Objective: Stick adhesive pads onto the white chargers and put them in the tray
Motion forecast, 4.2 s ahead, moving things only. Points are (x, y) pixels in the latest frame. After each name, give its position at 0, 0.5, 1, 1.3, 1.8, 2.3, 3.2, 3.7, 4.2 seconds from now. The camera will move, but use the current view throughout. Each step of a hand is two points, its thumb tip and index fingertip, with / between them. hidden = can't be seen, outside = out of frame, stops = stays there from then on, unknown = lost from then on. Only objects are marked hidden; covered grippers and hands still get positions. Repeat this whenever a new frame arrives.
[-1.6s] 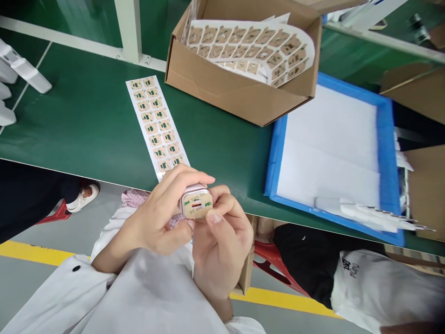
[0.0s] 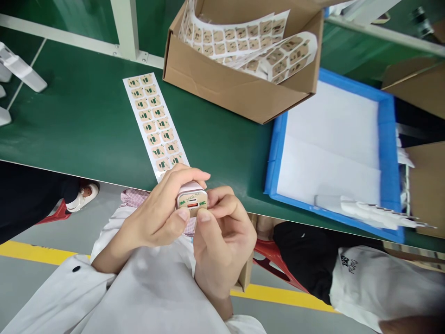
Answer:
white charger: (192, 198) (190, 195) (196, 191) (201, 193) (202, 193) (238, 189) (423, 199) (341, 198) (341, 198)
sheet of adhesive pads: (155, 128) (155, 128) (155, 128) (155, 128) (155, 128) (155, 128) (155, 128) (155, 128) (146, 128)
left hand: (198, 215)/(213, 181) (176, 201)/(205, 176) (153, 209)/(196, 166) (168, 223)/(194, 169) (195, 199)/(201, 168) (214, 191)/(227, 175) (151, 149)/(154, 150) (164, 181)/(169, 160) (173, 197)/(181, 172)
right hand: (196, 205)/(204, 223) (175, 201)/(201, 183) (189, 187)/(193, 185) (218, 178)/(202, 197) (224, 170)/(207, 191) (245, 188)/(218, 177) (338, 193)/(373, 198) unknown

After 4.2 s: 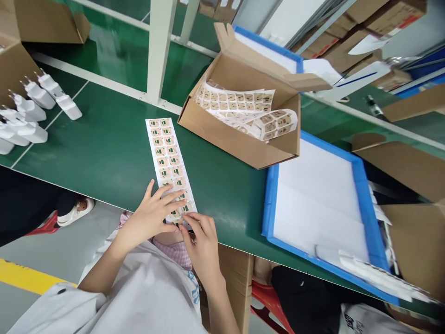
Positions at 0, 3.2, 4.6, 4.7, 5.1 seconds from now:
white charger: (69, 107) (66, 112) (185, 212) (191, 216) (206, 231)
tan adhesive pad: hidden hidden (228, 219) (241, 232) (253, 210)
left hand: (176, 227)/(187, 204) (93, 107)/(83, 102) (191, 230)/(189, 200) (197, 230)/(189, 205) (210, 247)/(211, 219)

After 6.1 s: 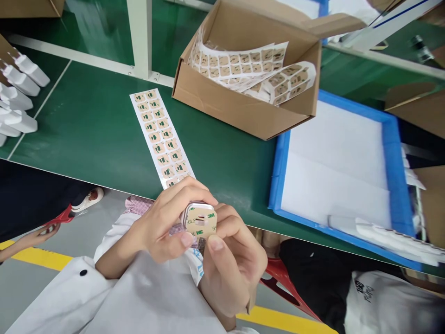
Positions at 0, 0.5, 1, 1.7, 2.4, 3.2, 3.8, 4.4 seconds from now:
white charger: (197, 214) (201, 213) (202, 212) (203, 211) (203, 204) (204, 196) (204, 193) (207, 207)
tan adhesive pad: (201, 220) (203, 219) (203, 218) (204, 217) (199, 209) (202, 205) (202, 201) (195, 209)
left hand: (207, 239)/(220, 209) (216, 251)/(222, 210) (215, 247)/(223, 208) (216, 244)/(224, 207) (207, 224)/(215, 198) (179, 239)/(206, 191) (185, 253)/(207, 190) (215, 219)/(212, 202)
right hand: (211, 231)/(206, 249) (212, 229)/(208, 247) (211, 229)/(208, 247) (211, 228)/(207, 244) (211, 213)/(214, 233) (191, 199)/(204, 199) (187, 189)/(200, 195) (225, 190)/(212, 204)

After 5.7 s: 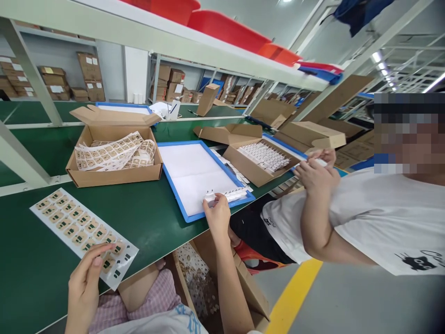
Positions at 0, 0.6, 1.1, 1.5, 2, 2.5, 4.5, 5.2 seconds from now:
white charger: (210, 198) (212, 201) (212, 203) (216, 204) (210, 211) stops
white charger: outside outside outside outside outside outside outside (107, 290)
tan adhesive pad: hidden hidden hidden hidden hidden hidden (121, 264) (114, 291)
sheet of adhesive pads: (83, 232) (83, 232) (83, 232) (83, 232) (84, 236) (84, 238) (70, 248) (70, 248)
left hand: (100, 254)/(110, 249) (85, 252)/(94, 246) (89, 251)/(95, 245) (108, 274)/(107, 246) (110, 273)/(112, 248) (112, 269)/(113, 255) outside (122, 297)/(114, 268)
right hand: (206, 199)/(212, 196) (209, 201)/(214, 203) (211, 202)/(215, 202) (214, 201)/(221, 203) (110, 265)/(106, 257) (115, 261)/(113, 260) (117, 260)/(126, 273) (119, 287)/(129, 305)

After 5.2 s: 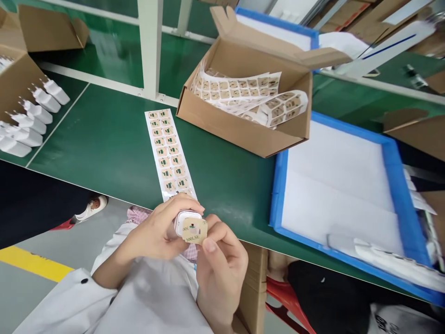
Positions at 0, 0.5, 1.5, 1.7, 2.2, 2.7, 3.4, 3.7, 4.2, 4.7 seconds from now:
white charger: (186, 223) (188, 226) (189, 229) (189, 228) (191, 226) (193, 226) (193, 223) (190, 221) (192, 218) (198, 215)
tan adhesive pad: (194, 230) (194, 232) (194, 234) (194, 233) (195, 232) (196, 232) (195, 228) (191, 224) (192, 221) (196, 217)
left hand: (189, 235)/(203, 213) (194, 247)/(207, 218) (197, 261)/(209, 223) (198, 260)/(208, 222) (200, 256)/(210, 222) (202, 256)/(211, 220) (200, 240)/(210, 217) (194, 232)/(206, 212) (172, 231)/(204, 210) (171, 249)/(202, 204)
right hand: (205, 235)/(202, 253) (204, 238)/(201, 256) (204, 240)/(202, 258) (205, 240)/(202, 257) (204, 239)/(203, 255) (206, 238)/(205, 255) (199, 234)/(200, 248) (210, 229)/(212, 235) (205, 218)/(197, 213) (203, 205)/(200, 216)

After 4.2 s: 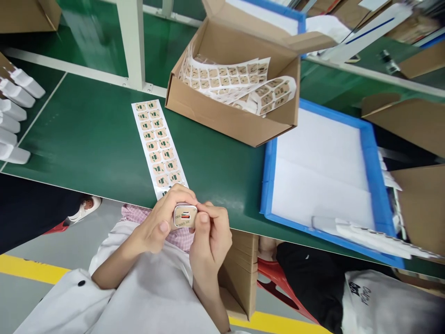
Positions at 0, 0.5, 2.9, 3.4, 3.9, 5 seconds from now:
white charger: (184, 215) (184, 210) (303, 203) (303, 209) (316, 212) (316, 212)
left hand: (164, 230)/(196, 205) (164, 249)/(195, 199) unknown
right hand: (198, 213)/(190, 208) (196, 200)/(194, 211) (331, 211)/(328, 215) (341, 215)/(327, 220) (188, 192)/(197, 176) (190, 186)/(185, 182)

